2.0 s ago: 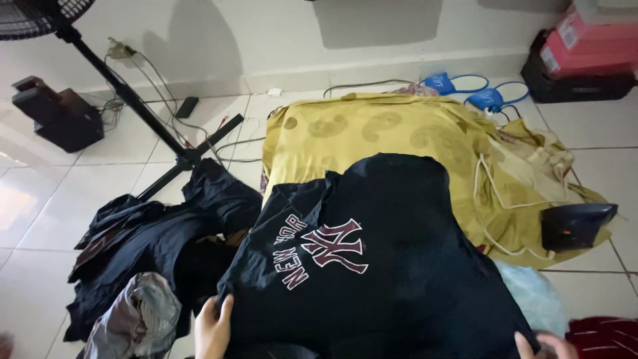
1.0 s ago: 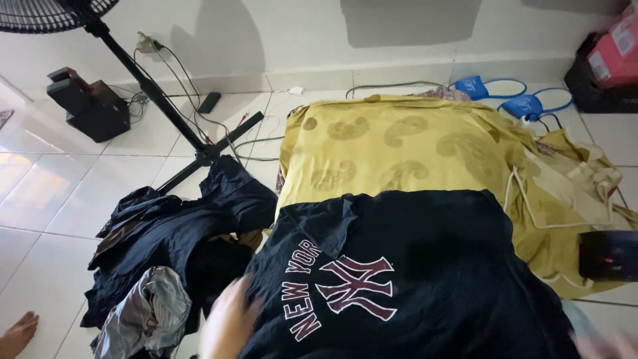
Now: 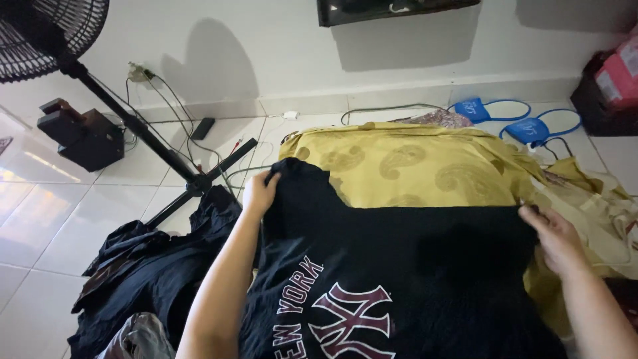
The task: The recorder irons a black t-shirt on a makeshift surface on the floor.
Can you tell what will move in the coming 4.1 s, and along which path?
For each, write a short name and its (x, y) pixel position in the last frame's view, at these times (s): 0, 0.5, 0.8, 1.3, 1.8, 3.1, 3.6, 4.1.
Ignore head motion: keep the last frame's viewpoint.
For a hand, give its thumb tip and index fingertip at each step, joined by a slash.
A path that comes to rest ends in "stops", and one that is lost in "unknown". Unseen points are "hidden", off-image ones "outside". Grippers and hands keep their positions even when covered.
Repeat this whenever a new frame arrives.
black New York t-shirt: (404, 284) (397, 293) (391, 301) (394, 333) (392, 339) (392, 332) (389, 150) (387, 121)
left hand: (277, 173)/(275, 173) (320, 244)/(324, 224) (251, 283)/(239, 268) (240, 331)/(232, 338) (234, 344)/(224, 348) outside (213, 88)/(221, 92) (217, 135)/(228, 129)
right hand: (529, 213)/(527, 215) (439, 278)/(437, 247) (513, 322)/(531, 308) outside outside unknown

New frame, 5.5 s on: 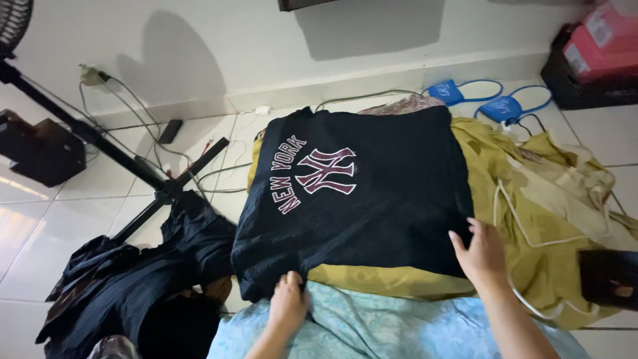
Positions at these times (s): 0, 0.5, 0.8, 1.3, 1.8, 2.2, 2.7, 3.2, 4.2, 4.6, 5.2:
left hand: (307, 295)/(297, 280) (299, 284)/(290, 273) (292, 291)/(288, 273) (302, 295)/(293, 275) (248, 240)/(241, 240) (244, 230)/(249, 234) (241, 215)/(254, 227) (242, 199)/(238, 205) (377, 248)/(378, 212) (509, 287)/(508, 253) (366, 251)/(374, 239)
right hand: (451, 233)/(469, 218) (438, 176)/(456, 171) (455, 167)/(464, 173) (447, 198)/(467, 195) (476, 251)/(494, 246) (494, 283)/(509, 266) (481, 246)/(502, 231) (467, 190)/(467, 190) (410, 177)/(427, 162) (396, 164)/(407, 145) (464, 240)/(487, 220)

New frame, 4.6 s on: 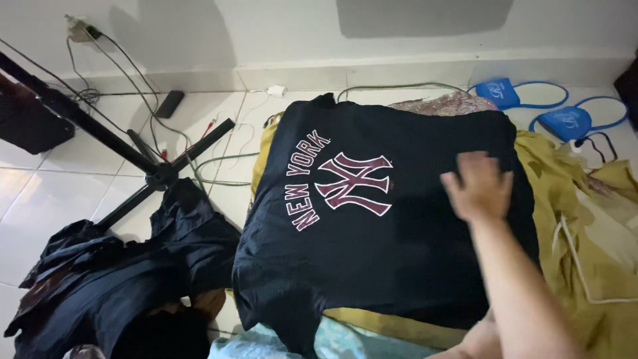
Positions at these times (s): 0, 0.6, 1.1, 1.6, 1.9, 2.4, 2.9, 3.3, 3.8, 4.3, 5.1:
black New York t-shirt: (384, 209) (399, 212) (396, 210) (399, 214) (399, 218) (396, 212) (396, 209) (396, 227) (401, 221) (398, 222) (394, 219)
dark clothes iron with white cord: outside outside outside outside outside outside outside outside outside (528, 306) (534, 306)
left hand: outside/(593, 331) (405, 308)/(415, 290) (251, 256)/(246, 259) (253, 265)/(254, 267) (255, 268)/(258, 267) (246, 265)/(248, 264) (257, 267)/(250, 266) (295, 295)/(277, 289) (331, 313)/(333, 300) (333, 313)/(333, 302) (329, 312)/(327, 301)
right hand: (442, 178)/(460, 155) (525, 294)/(556, 269) (545, 339)/(557, 316) (560, 331)/(568, 326) (548, 339)/(560, 315) (556, 328)/(569, 316) (544, 333)/(567, 326) (588, 337)/(615, 334) outside (486, 268)/(522, 258) (499, 273)/(533, 262)

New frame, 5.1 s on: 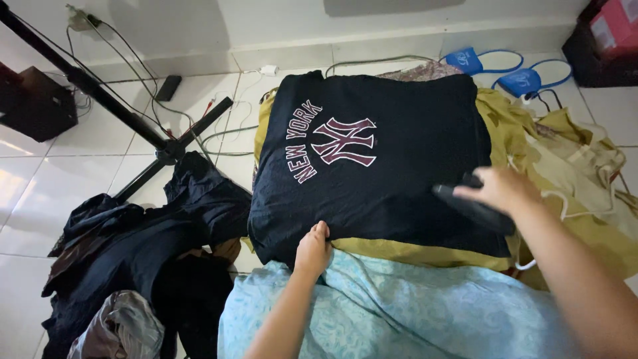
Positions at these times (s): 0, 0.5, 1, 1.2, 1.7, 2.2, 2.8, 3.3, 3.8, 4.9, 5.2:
dark clothes iron with white cord: (476, 204) (478, 210) (423, 206) (407, 216) (463, 141) (463, 228) (511, 157) (405, 156) (383, 206) (347, 169) (330, 214)
left hand: (326, 244)/(324, 235) (326, 241)/(325, 233) (326, 242)/(325, 232) (327, 240)/(326, 230) (327, 242)/(326, 233) (325, 243)/(325, 234) (328, 244)/(326, 234) (327, 242)/(325, 232) (257, 202)/(251, 205) (251, 196)/(254, 198) (250, 195)/(253, 196)
right hand: (455, 193)/(481, 185) (461, 211)/(492, 202) (403, 203)/(429, 195) (388, 218)/(410, 206) (446, 123)/(476, 115) (454, 233)/(470, 219) (491, 162)/(529, 152) (385, 156)/(408, 146) (370, 207)/(395, 196) (333, 167)/(357, 157) (320, 219)/(342, 203)

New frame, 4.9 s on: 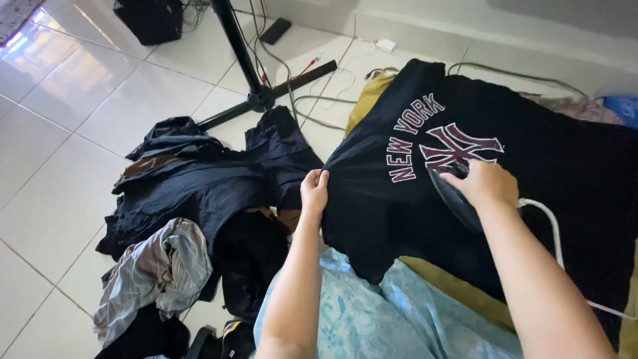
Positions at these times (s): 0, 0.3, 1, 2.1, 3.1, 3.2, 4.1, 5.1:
black New York t-shirt: (478, 189) (483, 190) (466, 179) (465, 174) (477, 180) (477, 179) (481, 177) (479, 189)
dark clothes iron with white cord: (464, 192) (430, 236) (394, 188) (365, 199) (452, 252) (472, 249) (552, 300) outside
left hand: (327, 170)/(328, 173) (327, 170)/(329, 171) (326, 166)/(329, 165) (314, 161)/(322, 163) (330, 172)/(325, 176) (330, 172)/(326, 177) (330, 173)/(325, 177) (333, 177)/(322, 175)
right hand: (440, 181)/(471, 179) (407, 232)/(435, 224) (375, 183)/(404, 177) (350, 202)/(375, 190) (440, 251)/(466, 243) (457, 250)/(485, 245) (541, 308)/(564, 283) outside

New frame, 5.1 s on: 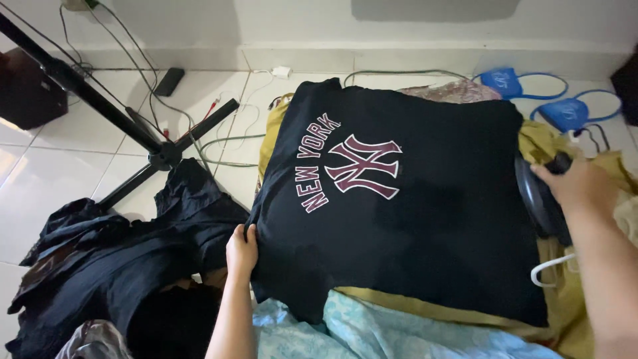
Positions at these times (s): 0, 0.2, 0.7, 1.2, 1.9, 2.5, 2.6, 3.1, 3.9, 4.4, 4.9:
black New York t-shirt: (394, 194) (393, 197) (390, 190) (389, 186) (393, 196) (404, 234) (405, 220) (409, 200) (411, 203) (418, 212) (414, 212)
dark clothes iron with white cord: (545, 197) (587, 226) outside outside stops
left hand: (252, 226)/(243, 226) (251, 228)/(242, 227) (250, 237)/(238, 237) (259, 251)/(242, 248) (242, 252)/(238, 246) (232, 271)/(203, 241) (242, 223)/(221, 193) (255, 221)/(248, 225) (246, 238)/(237, 244) (319, 265)/(327, 249) (357, 268)/(355, 235)
right hand: (531, 172)/(568, 179) (581, 212)/(615, 215) outside (591, 310)/(623, 305) (571, 306)/(570, 300) (568, 317)/(563, 314) (575, 274)/(569, 279) (528, 274)/(530, 271) (531, 272)/(555, 258) (548, 267)/(561, 240) (496, 278)/(517, 241)

